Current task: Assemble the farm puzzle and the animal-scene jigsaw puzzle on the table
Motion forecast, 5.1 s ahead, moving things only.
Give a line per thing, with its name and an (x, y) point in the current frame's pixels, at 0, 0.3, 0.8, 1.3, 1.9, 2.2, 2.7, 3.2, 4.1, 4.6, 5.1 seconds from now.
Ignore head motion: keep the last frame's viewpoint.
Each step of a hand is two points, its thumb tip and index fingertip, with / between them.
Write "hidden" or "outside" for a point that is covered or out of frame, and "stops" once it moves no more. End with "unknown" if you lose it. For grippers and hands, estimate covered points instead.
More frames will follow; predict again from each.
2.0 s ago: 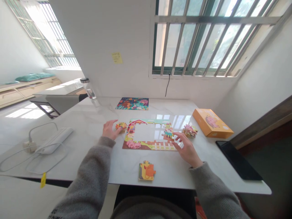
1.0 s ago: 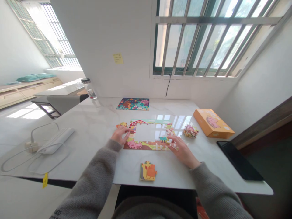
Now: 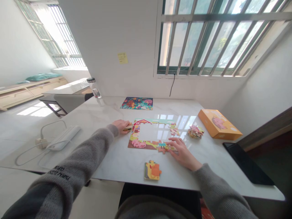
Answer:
stack of yellow-orange puzzle pieces with green backs: (128, 127) (127, 122) (124, 118) (151, 126) (159, 128) (159, 127) (155, 128) (157, 132) (157, 129) (127, 123) (123, 124)
left hand: (129, 132)/(129, 127) (128, 126)/(127, 122) (124, 120)/(123, 115) (152, 126)/(148, 120) (157, 130)/(155, 122) (158, 130)/(157, 124) (158, 130)/(154, 126) (157, 135)/(156, 129) (157, 129)/(155, 124) (130, 121)/(127, 119) (122, 123)/(120, 121)
right hand: (170, 150)/(166, 144) (171, 147)/(167, 143) (172, 141)/(168, 138) (152, 136)/(154, 120) (159, 132)/(159, 122) (161, 130)/(162, 121) (156, 134)/(157, 121) (160, 134)/(159, 132) (160, 130)/(159, 121) (165, 130)/(164, 123) (166, 131)/(164, 124)

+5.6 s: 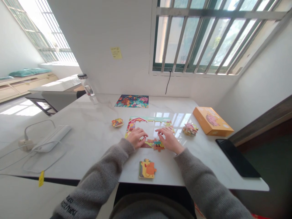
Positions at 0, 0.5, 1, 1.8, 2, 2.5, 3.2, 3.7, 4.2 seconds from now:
teal and brown puzzle piece: (158, 145) (158, 145) (158, 145) (157, 138) (155, 137) (157, 133) (146, 135) stops
left hand: (145, 137)/(147, 138) (144, 138)/(146, 139) (144, 138)/(145, 139) (131, 128)/(133, 129) (130, 128)/(133, 128) (133, 131)/(136, 132) (141, 135)/(144, 136) (144, 139)/(146, 140) (144, 139)/(145, 140)
right hand: (159, 134)/(155, 133) (160, 144)/(157, 138) (163, 149)/(158, 141) (161, 142)/(158, 138) (159, 141)/(156, 137) (160, 137)/(158, 133) (150, 138)/(147, 137) (152, 139)/(148, 139) (161, 135)/(156, 133)

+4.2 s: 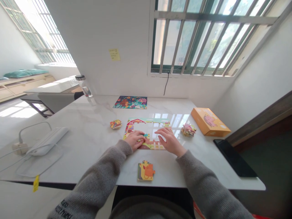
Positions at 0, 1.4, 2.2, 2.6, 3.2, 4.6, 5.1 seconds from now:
red and white barn roof puzzle piece: hidden (185, 127) (151, 136) (152, 135) (144, 133) (144, 131) (142, 126)
left hand: (142, 141)/(144, 142) (142, 140)/(144, 140) (142, 140)/(144, 140) (141, 138)/(144, 136) (140, 137)/(142, 126) (129, 132)/(133, 130) (130, 132)/(133, 130)
right hand: (160, 136)/(155, 134) (188, 131)/(189, 127) (157, 140)/(153, 139) (158, 138)/(154, 135) (150, 136)/(146, 131) (150, 134)/(148, 132) (148, 128)/(146, 126)

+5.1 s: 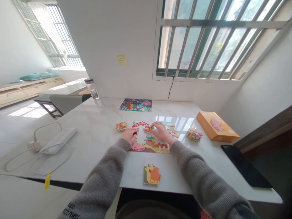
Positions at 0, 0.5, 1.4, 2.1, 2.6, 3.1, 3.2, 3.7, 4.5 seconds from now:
red and yellow puzzle piece: hidden hidden hidden hidden hidden (197, 133) (197, 133) (197, 135) (156, 132)
left hand: (135, 135)/(138, 132) (136, 135)/(138, 132) (148, 134)/(151, 129) (149, 134)/(151, 129) (149, 136)/(152, 131) (149, 137)/(152, 132) (149, 137)/(152, 132) (149, 136)/(152, 132) (156, 131)/(153, 132)
right hand: (153, 131)/(151, 129) (154, 130)/(152, 129) (154, 132)/(151, 128) (153, 133)/(150, 128) (182, 132)/(177, 130) (199, 135)/(197, 133) (199, 136)/(197, 134) (196, 137)/(196, 133) (159, 137)/(157, 132)

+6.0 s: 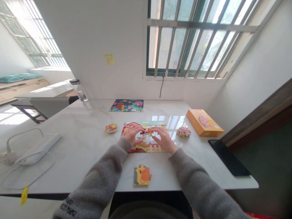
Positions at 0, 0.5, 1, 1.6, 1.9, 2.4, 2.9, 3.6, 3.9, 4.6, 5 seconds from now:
red and yellow puzzle piece: (147, 131) (146, 131) (141, 134) (141, 134) (141, 134) (141, 134) (141, 135) (143, 134) (143, 134) hidden hidden
dark red barn puzzle piece: hidden hidden hidden hidden hidden hidden (183, 130) (185, 130) (187, 133) (161, 136) (151, 139)
left hand: (142, 137)/(145, 132) (138, 132)/(140, 128) (137, 136)/(138, 133) (138, 136)/(139, 134) (138, 135)/(139, 134) (139, 137)/(140, 135) (139, 136)/(142, 133) (139, 137)/(142, 131) (139, 137)/(142, 131) (146, 141)/(149, 133) (148, 143)/(151, 139)
right hand: (153, 136)/(150, 131) (151, 136)/(149, 132) (145, 136)/(143, 133) (146, 136)/(143, 134) (146, 136)/(143, 134) (146, 138)/(143, 135) (144, 141)/(141, 134) (185, 133)/(182, 129) (187, 134)/(186, 132) (166, 140)/(164, 135) (156, 143)/(153, 138)

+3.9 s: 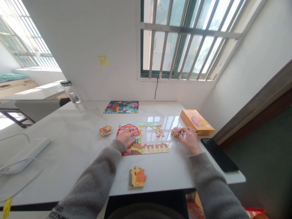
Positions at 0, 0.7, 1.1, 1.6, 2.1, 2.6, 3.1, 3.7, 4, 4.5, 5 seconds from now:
dark red barn puzzle piece: (181, 133) (156, 137) (146, 140) (136, 135) (131, 133) (128, 137) stops
left hand: (134, 139)/(137, 133) (141, 142)/(143, 134) (143, 144)/(146, 140) (129, 137)/(133, 130) (119, 137)/(124, 134) (119, 137)/(123, 135) (120, 136)/(123, 137) (120, 136)/(123, 137) (120, 136)/(123, 137) (123, 137)/(127, 137) (127, 139)/(130, 138)
right hand: (181, 134)/(180, 132) (161, 141)/(158, 136) (150, 144)/(148, 139) (141, 139)/(138, 136) (134, 135)/(132, 132) (132, 139)/(130, 136) (132, 139)/(128, 138) (131, 138)/(129, 137) (131, 138)/(128, 137) (132, 138)/(128, 137) (136, 141)/(129, 138)

